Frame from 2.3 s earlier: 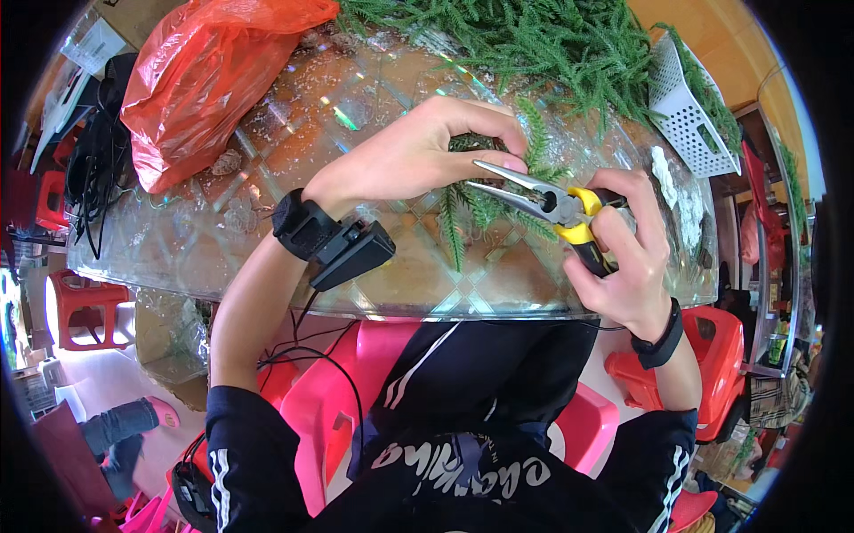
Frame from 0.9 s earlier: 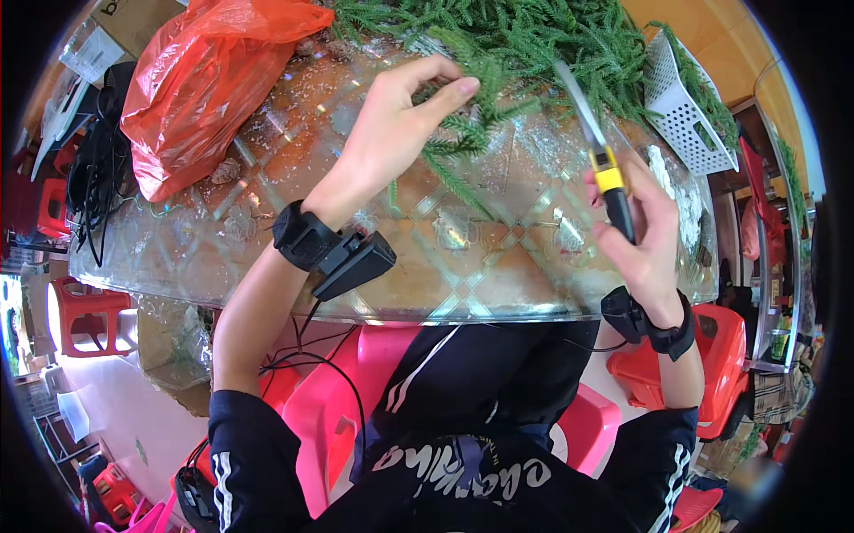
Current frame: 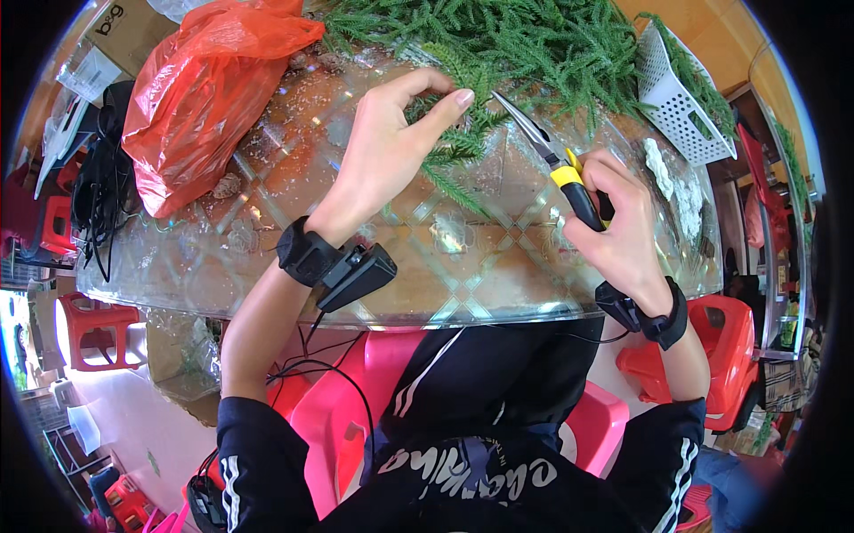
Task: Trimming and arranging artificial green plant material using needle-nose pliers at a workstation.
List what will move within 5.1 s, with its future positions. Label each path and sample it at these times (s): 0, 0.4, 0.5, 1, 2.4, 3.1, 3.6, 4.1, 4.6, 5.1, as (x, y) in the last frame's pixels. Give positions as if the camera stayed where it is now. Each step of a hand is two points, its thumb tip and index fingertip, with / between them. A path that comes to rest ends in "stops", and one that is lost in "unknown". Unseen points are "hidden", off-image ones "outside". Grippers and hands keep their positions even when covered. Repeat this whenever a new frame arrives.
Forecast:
yellow and black needle-nose pliers: (559, 163) (557, 165) (558, 163) (546, 148) (558, 135) (590, 156) (745, 127) (685, 146) (575, 199) (562, 189)
green sprig wreath with pine cone: (459, 123) (460, 122) (457, 121) (434, 164) (452, 100) (485, 119) (716, 69) (706, 84) hidden hidden
left hand: (466, 98)/(452, 103) (471, 98)/(457, 101) (468, 97)/(454, 99) (453, 123)/(451, 143) (453, 90)/(445, 83) (479, 109)/(473, 94) (421, 68)/(441, 70) (426, 93)/(440, 105) (434, 82)/(442, 91) (451, 132)/(443, 127)
right hand: (576, 218)/(602, 203) (578, 220)/(605, 204) (578, 219)/(606, 204) (585, 173)/(586, 163) (580, 189)/(596, 172) (601, 192)/(612, 177) (729, 131)/(728, 135) (674, 165)/(699, 175) (577, 244)/(594, 226) (563, 230)/(585, 215)

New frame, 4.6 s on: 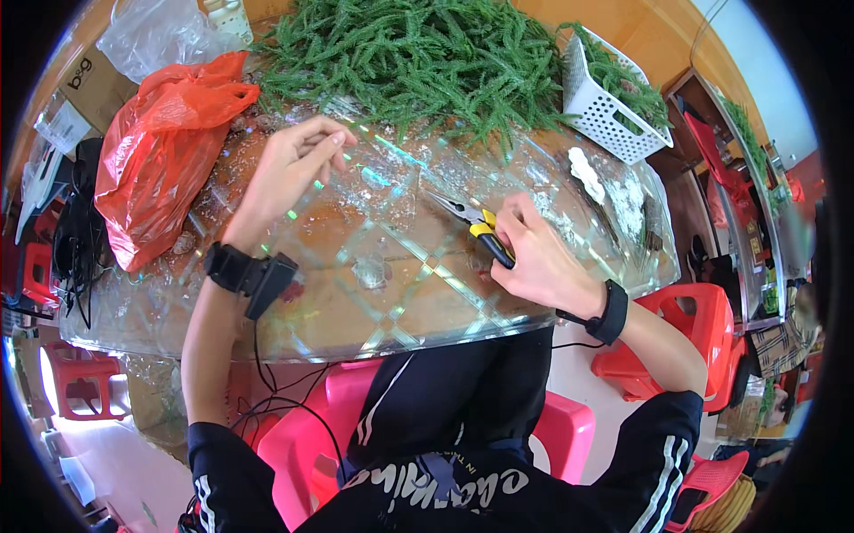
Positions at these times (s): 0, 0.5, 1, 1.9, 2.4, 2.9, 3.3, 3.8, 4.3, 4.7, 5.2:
looped green artificial fir sprig: hidden hidden hidden hidden hidden hidden hidden hidden hidden (431, 27) (339, 116)
left hand: (342, 136)/(352, 142) (359, 179)/(355, 176) (336, 139)/(348, 153) (342, 147)/(357, 162) (340, 145)/(354, 162) unknown
right hand: (501, 262)/(514, 243) (485, 251)/(504, 234) (453, 122)/(455, 114) (475, 138)/(464, 135) (478, 140)/(476, 137) (474, 116)/(484, 119) (418, 41)/(416, 37) (443, 49)/(432, 37) (426, 2)/outside (445, 19)/(451, 7) (384, 98)/(371, 113)

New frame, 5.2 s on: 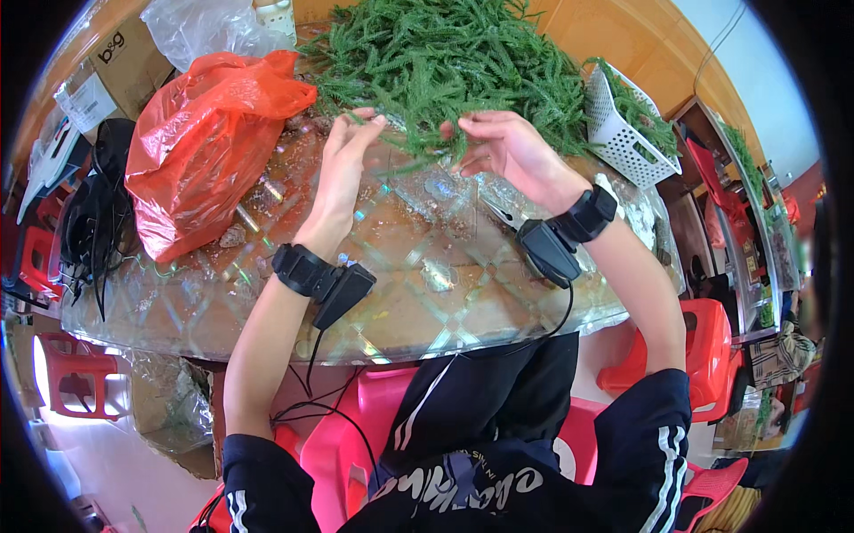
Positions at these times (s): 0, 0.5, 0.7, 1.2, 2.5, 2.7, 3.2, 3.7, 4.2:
looped green artificial fir sprig: (416, 128) (417, 165) (399, 165) (388, 164) (435, 189) (429, 186) (434, 186) (437, 219) (423, 186)
left hand: (376, 122)/(375, 118) (420, 151)/(410, 157) (408, 153)/(400, 159) (392, 150)/(384, 151) (426, 179)/(410, 183) (426, 180)/(408, 188) (432, 184)/(417, 183) (435, 184)/(432, 154) (423, 182)/(407, 162)
right hand: (464, 118)/(446, 130) (478, 158)/(463, 174) (528, 184)/(516, 194) (634, 232)/(633, 230) (577, 180)/(593, 186) (453, 115)/(473, 114) (297, 126)/(302, 120) (294, 144)/(292, 132) (437, 110)/(450, 111)

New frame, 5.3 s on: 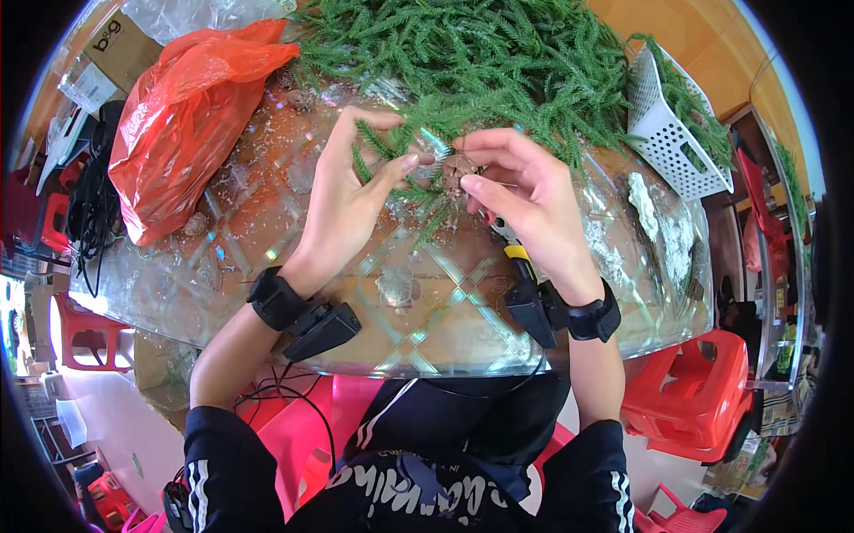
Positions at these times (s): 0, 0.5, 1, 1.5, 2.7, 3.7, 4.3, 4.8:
looped green artificial fir sprig: (419, 160) (414, 167) (421, 168) (417, 169) (454, 158) (449, 189) stops
small brown pine cone: (458, 173) (458, 191) (458, 188) (459, 189) (468, 180) (468, 180) hidden hidden
left hand: (408, 158)/(393, 131) (400, 161)/(403, 144) (401, 171)/(405, 148) (400, 178)/(394, 155) (457, 163)/(438, 138) (454, 224)/(453, 174) (452, 211)/(443, 155) (454, 195)/(446, 155)
right hand: (467, 182)/(465, 150) (471, 204)/(463, 168) (464, 202)/(464, 165) (459, 206)/(466, 180) (485, 177)/(487, 154) (500, 173)/(513, 150) (492, 179)/(504, 150) (485, 190)/(491, 173)

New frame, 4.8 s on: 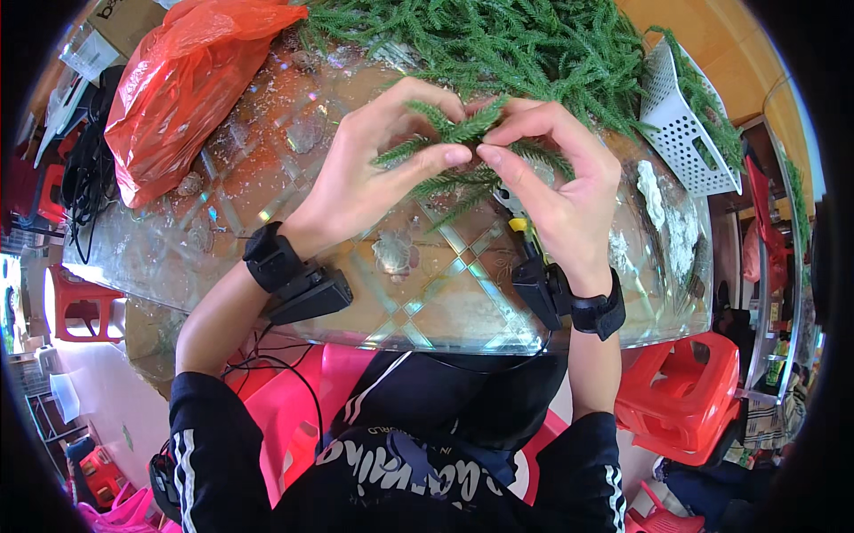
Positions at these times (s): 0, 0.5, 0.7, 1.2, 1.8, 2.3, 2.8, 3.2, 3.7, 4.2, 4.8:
left hand: (463, 157)/(457, 115) (450, 141)/(443, 115) (449, 139)/(439, 110) (448, 147)/(440, 119) (451, 145)/(438, 121) (455, 150)/(437, 131) (447, 135)/(433, 117) (447, 129)/(435, 109) (457, 140)/(448, 126) (468, 158)/(444, 132) (465, 166)/(436, 141)
right hand: (496, 153)/(503, 136) (487, 169)/(512, 163) (492, 171)/(520, 162) (495, 164)/(521, 136) (473, 173)/(491, 144) (480, 167)/(494, 136) (475, 163)/(491, 131) (474, 168)/(491, 140) (481, 153)/(482, 139) (491, 140)/(493, 124) (484, 144)/(516, 122)

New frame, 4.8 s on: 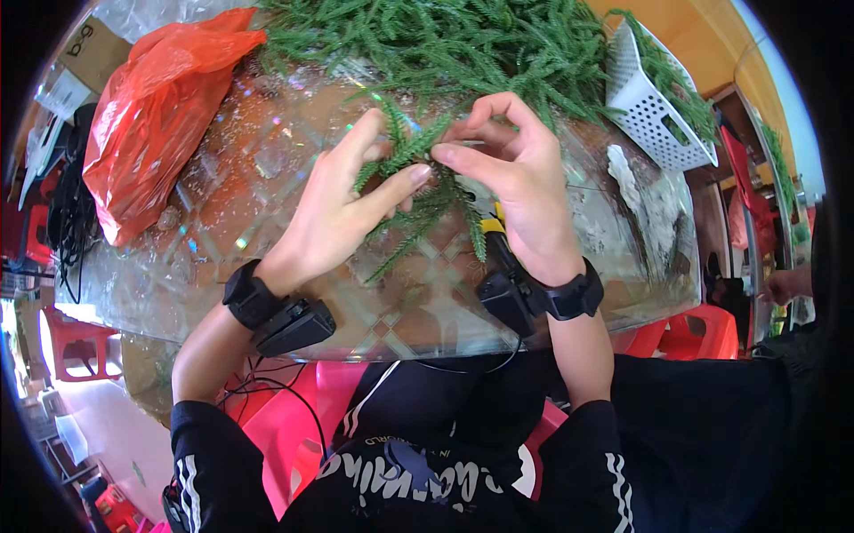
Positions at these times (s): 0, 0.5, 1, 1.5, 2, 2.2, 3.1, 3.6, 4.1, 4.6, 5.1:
looped green artificial fir sprig: (416, 173) (419, 162) (418, 188) (447, 151) (383, 201) (379, 214) (379, 227) (378, 239) (389, 218) (398, 189) (386, 207)
small brown pine cone: hidden hidden (417, 185) (398, 183) (379, 182) (377, 195) (384, 219) (379, 238) (385, 217) (396, 187) (385, 206)
left hand: (427, 175)/(396, 154) (421, 176)/(416, 139) (421, 173)/(430, 108) (423, 181)/(412, 150) (408, 200)/(396, 163) (402, 219)/(407, 184) (389, 225)/(404, 172) (392, 241)/(413, 186) (407, 218)/(416, 173) (416, 194)/(392, 165) (407, 210)/(419, 185)
right hand: (443, 151)/(474, 125) (459, 144)/(514, 136) (461, 156)/(521, 137) (462, 146)/(520, 143) (462, 166)/(468, 122) (457, 197)/(456, 158) (435, 209)/(445, 164) (438, 236)/(439, 177) (436, 191)/(454, 147) (451, 158)/(469, 129) (448, 176)/(450, 130)

